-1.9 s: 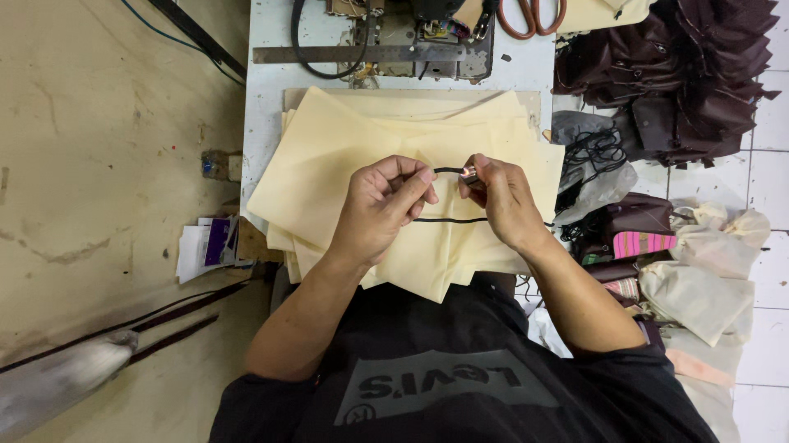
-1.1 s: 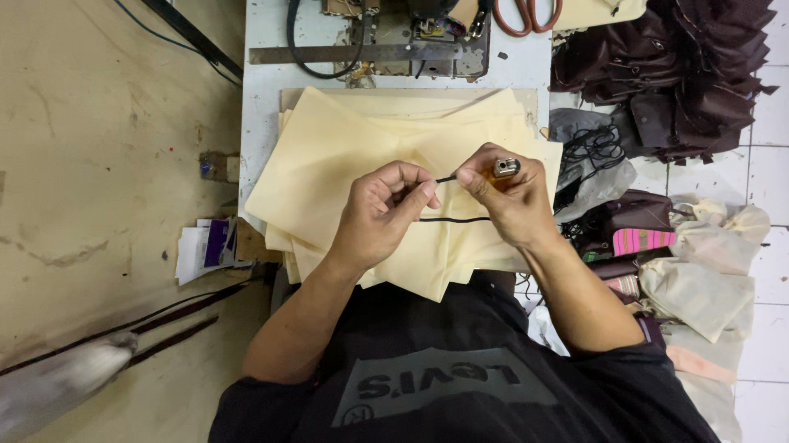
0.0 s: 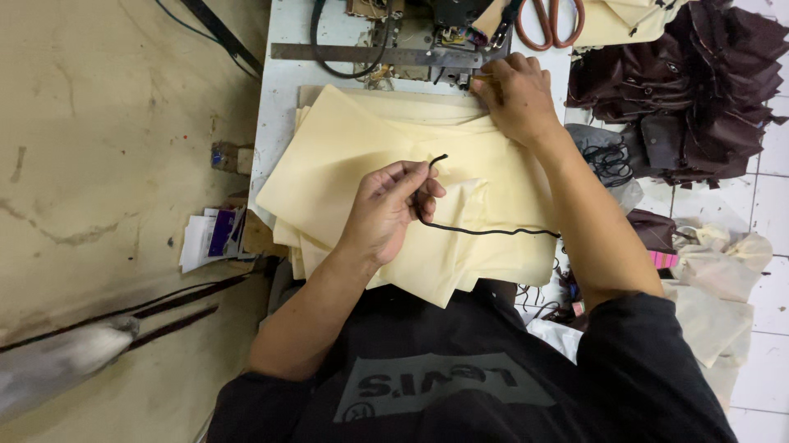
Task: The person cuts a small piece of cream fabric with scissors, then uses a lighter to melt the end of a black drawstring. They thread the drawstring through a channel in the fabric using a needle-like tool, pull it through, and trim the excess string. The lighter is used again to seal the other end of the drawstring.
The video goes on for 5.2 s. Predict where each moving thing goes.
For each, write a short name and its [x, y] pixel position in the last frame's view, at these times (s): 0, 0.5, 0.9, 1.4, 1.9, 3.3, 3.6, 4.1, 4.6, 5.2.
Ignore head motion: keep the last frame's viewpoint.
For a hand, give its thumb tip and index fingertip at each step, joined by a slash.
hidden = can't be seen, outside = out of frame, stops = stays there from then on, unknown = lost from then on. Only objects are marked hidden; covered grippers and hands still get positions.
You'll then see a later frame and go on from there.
yellow lighter: [500, 125] [488, 86] stops
black drawstring: [471, 231] [438, 205] [483, 193] [514, 148] [543, 125] [505, 174] [495, 184] [497, 196] [484, 202] [481, 202]
metal threading needle: hidden hidden hidden hidden hidden [474, 181] [473, 178] [463, 199] [472, 201] [473, 205]
left hand: [425, 167]/[434, 179] [356, 155]/[363, 158] [438, 133]/[438, 131] [510, 120]/[514, 118] [471, 73]/[472, 76] [467, 154]/[469, 135] [452, 169]/[450, 161] [452, 208]/[461, 201] [465, 214]/[470, 204] [468, 216]/[469, 208]
right hand: [475, 84]/[485, 71] [517, 80]/[518, 64] [471, 115]/[465, 120] [515, 107]/[512, 109] [538, 127]/[534, 136] [503, 179]/[503, 174] [491, 190]/[489, 185] [496, 202]/[492, 195] [488, 205]/[485, 203] [484, 204]/[480, 203]

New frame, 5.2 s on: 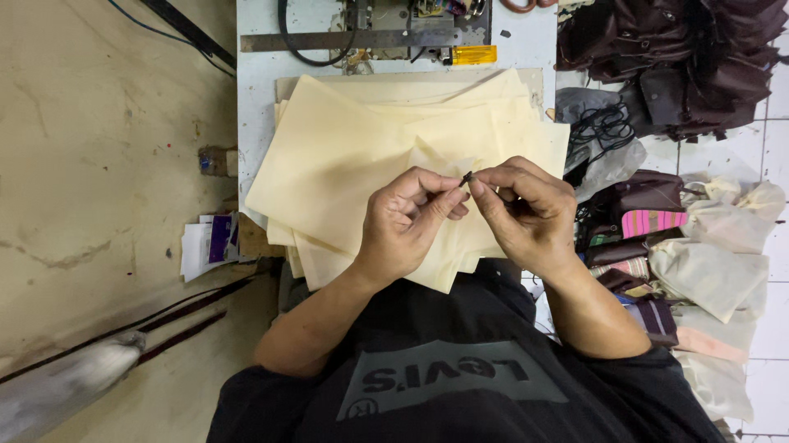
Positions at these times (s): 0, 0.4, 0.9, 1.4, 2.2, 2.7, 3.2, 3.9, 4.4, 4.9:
black drawstring: [470, 177] [469, 173] [466, 174] [478, 183] [503, 172] hidden hidden hidden [552, 187] [556, 187]
metal threading needle: [462, 182] [462, 182] [455, 204] [464, 206] [485, 176] [495, 148] [467, 176] [478, 169] [487, 167] [494, 170]
cream fabric pouch: [357, 180] [357, 180] [357, 180] [357, 180] [357, 180] [357, 180] [435, 212] [435, 210] [440, 214] [446, 212]
left hand: [458, 194]/[459, 185] [459, 193]/[460, 187] [460, 190]/[458, 159] [454, 166]/[460, 165] [472, 181]/[461, 186] [477, 196]/[470, 141] [453, 152]/[461, 156] [440, 157]/[449, 162] [451, 160]/[460, 167] [453, 161]/[464, 169]
right hand: [472, 180]/[469, 179] [472, 174]/[465, 174] [465, 176]/[460, 178] [461, 193]/[464, 194] [477, 190]/[490, 146] [519, 158]/[517, 162] [488, 182]/[486, 192] [504, 177]/[504, 187] [515, 171]/[510, 179] [518, 174]/[514, 182]

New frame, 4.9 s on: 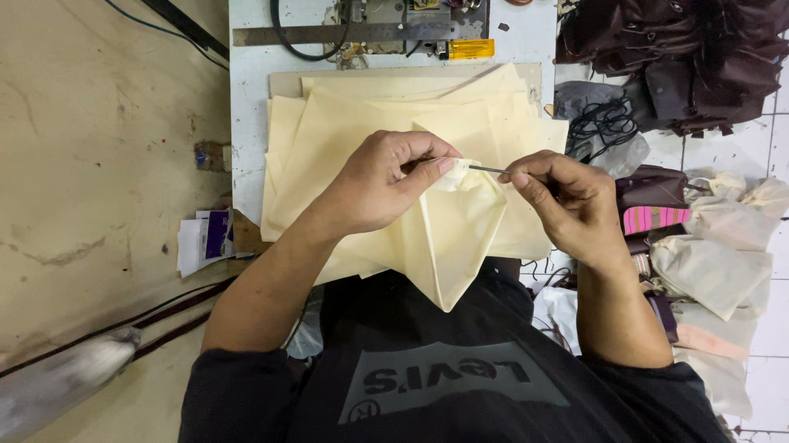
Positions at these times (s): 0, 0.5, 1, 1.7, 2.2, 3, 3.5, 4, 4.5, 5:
black drawstring: [551, 187] [520, 190] [517, 184] [533, 192] [519, 189] [486, 192] [514, 200] [513, 201] [521, 214] [526, 219]
cream fabric pouch: [434, 215] [446, 218] [441, 214] [424, 143] [424, 127] [421, 128] [420, 129] [425, 129] [421, 125] [458, 132]
left hand: [446, 160]/[457, 168] [461, 172]/[470, 173] [455, 174]/[454, 173] [427, 187]/[458, 179] [446, 181]/[449, 178] [467, 191]/[463, 189] [458, 190]/[449, 194] [441, 190]/[438, 189] [460, 191]/[453, 195] [427, 181]/[431, 178]
right hand: [512, 174]/[509, 182] [482, 178]/[479, 182] [486, 184]/[485, 173] [495, 183]/[491, 179] [488, 192]/[489, 172] [479, 199]/[481, 199] [494, 205]/[502, 199] [483, 199]/[483, 191] [479, 223]/[489, 182] [483, 190]/[484, 186]

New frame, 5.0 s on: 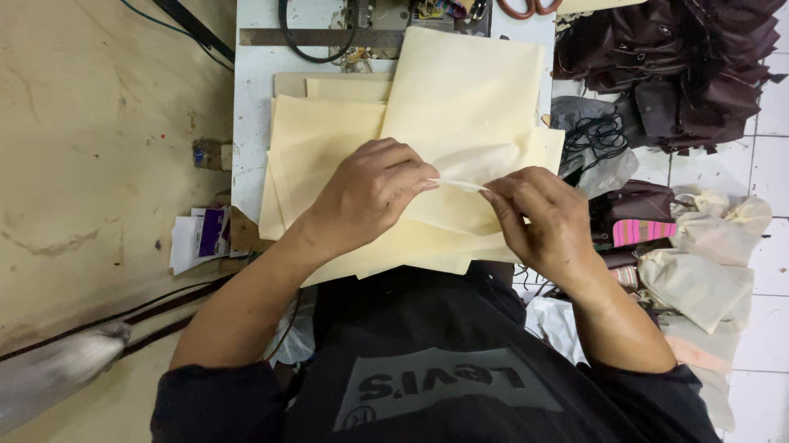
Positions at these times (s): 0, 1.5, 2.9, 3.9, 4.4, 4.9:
black drawstring: [525, 220] [525, 215] [494, 241] [483, 230] [509, 216] [498, 235]
cream fabric pouch: [462, 133] [464, 128] [480, 142] [475, 146] stops
left hand: [430, 180]/[434, 178] [428, 176]/[429, 180] [428, 171]/[434, 165] [414, 167]/[427, 162] [431, 175]/[428, 177] [412, 167]/[414, 171]
right hand: [484, 192]/[485, 188] [487, 195]/[496, 190] [485, 185]/[481, 179] [496, 180]/[494, 174] [512, 185]/[512, 181] [494, 195]/[509, 198]

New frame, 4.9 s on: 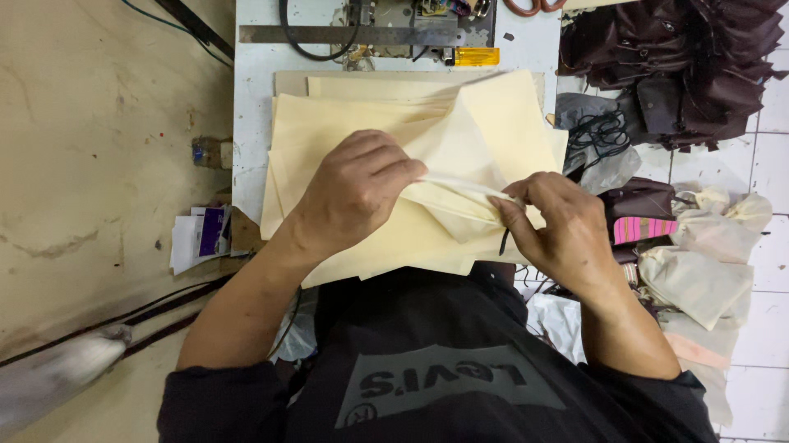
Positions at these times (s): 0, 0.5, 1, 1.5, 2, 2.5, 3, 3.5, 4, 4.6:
black drawstring: [504, 239] [495, 236] [510, 216] [479, 232] [489, 218] [477, 223] [477, 243] [476, 233] [471, 231] [474, 221]
cream fabric pouch: [481, 154] [481, 152] [482, 152] [480, 147] [484, 147] [494, 154] [494, 157] [507, 149] [501, 158] [495, 158]
left hand: [418, 170]/[419, 174] [432, 171]/[441, 166] [422, 164]/[432, 168] [427, 166]/[437, 166] [433, 162]/[440, 166] [440, 170]/[448, 163] [460, 189]/[460, 188] [466, 173]/[461, 181] [462, 177]/[470, 178] [449, 171]/[468, 164]
right hand: [501, 198]/[516, 202] [503, 184]/[499, 175] [515, 190]/[523, 186] [493, 179]/[490, 171] [504, 196]/[510, 189] [513, 178]/[506, 169] [504, 194]/[488, 183] [492, 189]/[493, 184] [494, 183]/[489, 179] [513, 176]/[514, 170]

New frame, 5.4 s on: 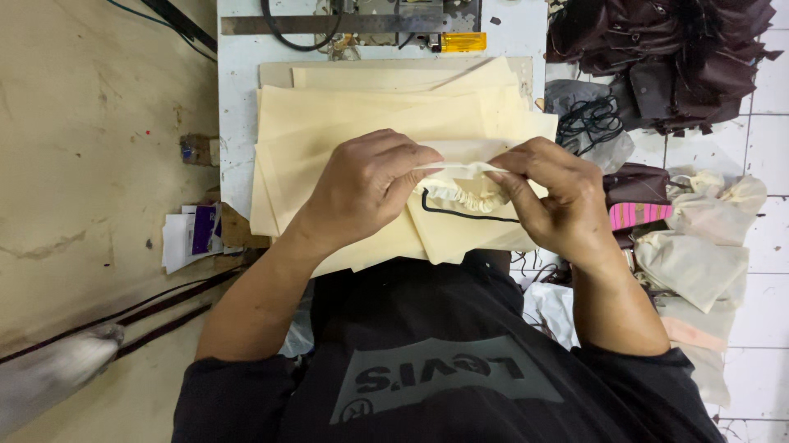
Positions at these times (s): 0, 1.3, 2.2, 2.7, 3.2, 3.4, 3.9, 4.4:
black drawstring: [454, 213] [457, 196] [443, 198] [433, 197] [449, 206] [438, 171] [444, 164] [451, 204]
cream fabric pouch: [471, 158] [475, 144] [474, 160] [473, 164] [483, 176] [482, 165] [487, 168] [491, 174]
left hand: [432, 164]/[440, 163] [449, 148]/[456, 148] [452, 145]/[457, 143] [440, 158]/[449, 153] [462, 158]/[470, 153] [453, 165]/[465, 142] [449, 166]/[462, 150] [461, 164]/[465, 168]
right hand: [493, 171]/[486, 168] [483, 153]/[483, 155] [474, 155]/[478, 138] [497, 140]/[492, 142] [489, 148]/[478, 151] [504, 137]/[500, 139] [510, 137]/[505, 143] [503, 147]/[499, 152]

